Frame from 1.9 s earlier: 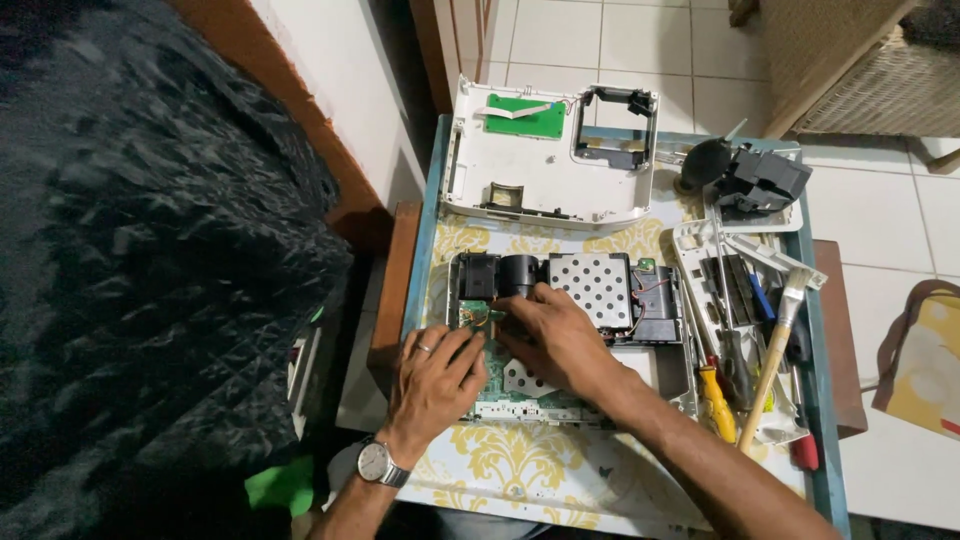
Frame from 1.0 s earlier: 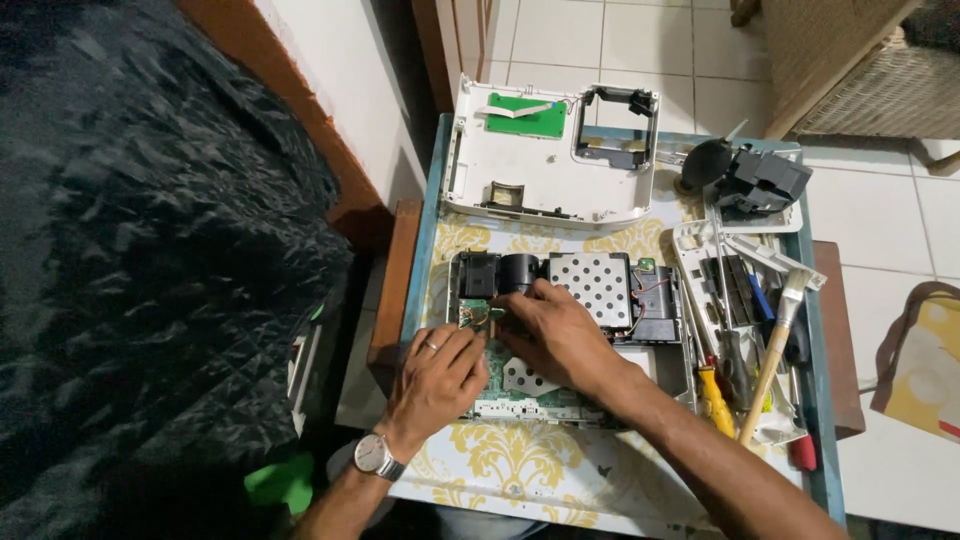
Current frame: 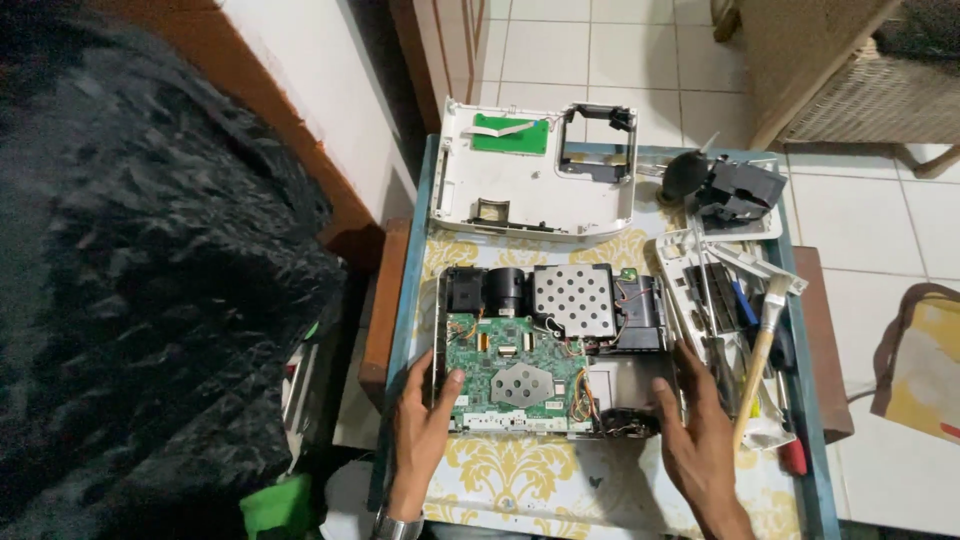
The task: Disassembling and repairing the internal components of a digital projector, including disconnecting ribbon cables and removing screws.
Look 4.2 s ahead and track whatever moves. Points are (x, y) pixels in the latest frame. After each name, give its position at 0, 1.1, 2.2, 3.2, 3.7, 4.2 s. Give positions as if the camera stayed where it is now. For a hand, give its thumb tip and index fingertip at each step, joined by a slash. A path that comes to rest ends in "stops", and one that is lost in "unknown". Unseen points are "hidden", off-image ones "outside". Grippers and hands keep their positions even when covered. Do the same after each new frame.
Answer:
left hand: (461, 377)/(438, 355) (442, 353)/(443, 339) (430, 380)/(432, 357) (436, 338)/(427, 313) (492, 370)/(445, 310) (493, 373)/(438, 311)
right hand: (658, 390)/(677, 346) (721, 366)/(679, 335) (688, 395)/(677, 367) (685, 382)/(676, 364) (678, 383)/(674, 362) (677, 386)/(676, 368)

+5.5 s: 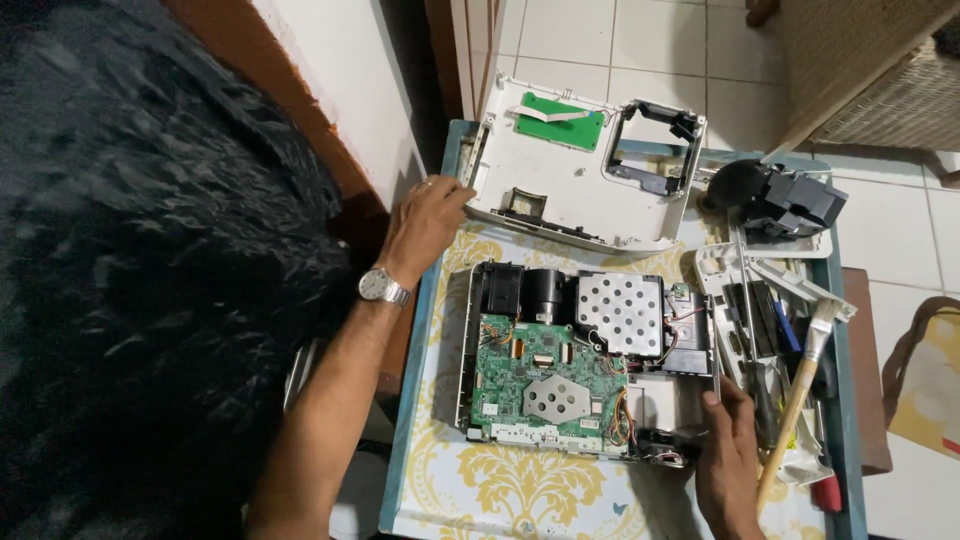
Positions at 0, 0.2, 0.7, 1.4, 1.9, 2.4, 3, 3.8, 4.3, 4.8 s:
yellow-handled screwdriver: (738, 408) hidden hidden hidden (730, 411) (748, 418) (721, 411) (745, 410) (726, 411) (739, 366)
small screw: hidden hidden hidden hidden (594, 347) (567, 338) (555, 333) (558, 341) (550, 347) (579, 351)
left hand: (454, 201)/(470, 192) (443, 223)/(442, 220) (445, 231)/(444, 234) (593, 346)/(590, 337) (594, 365)/(587, 349) (563, 358)/(566, 338) (539, 347)/(546, 342) (551, 350)/(564, 351) (543, 354)/(551, 345) (562, 357)/(573, 351)
right hand: (713, 402)/(714, 382) (711, 402)/(715, 381) (708, 403)/(710, 381) (715, 419)/(730, 383) (726, 430)/(737, 411) (735, 428)/(760, 443) (746, 459)/(763, 424) (797, 446)/(869, 439) (778, 457)/(849, 446) (778, 389)/(868, 348)

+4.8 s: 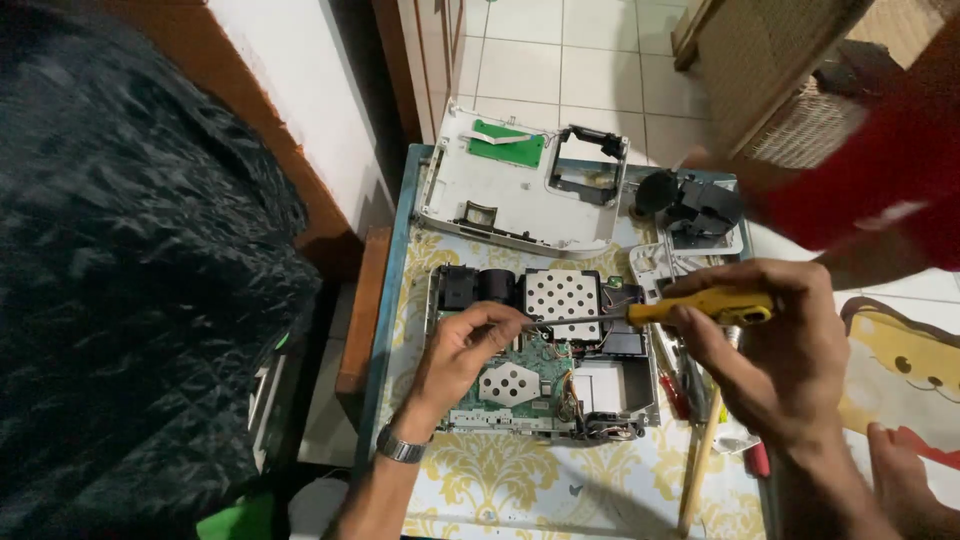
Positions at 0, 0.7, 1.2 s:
yellow-handled screwdriver: (653, 312) (563, 277) (562, 271)
left hand: (515, 329)/(526, 325) (496, 319)/(532, 303) (488, 326)/(528, 304)
right hand: (681, 324)/(737, 279) (561, 283)/(573, 237) (556, 283)/(563, 246)

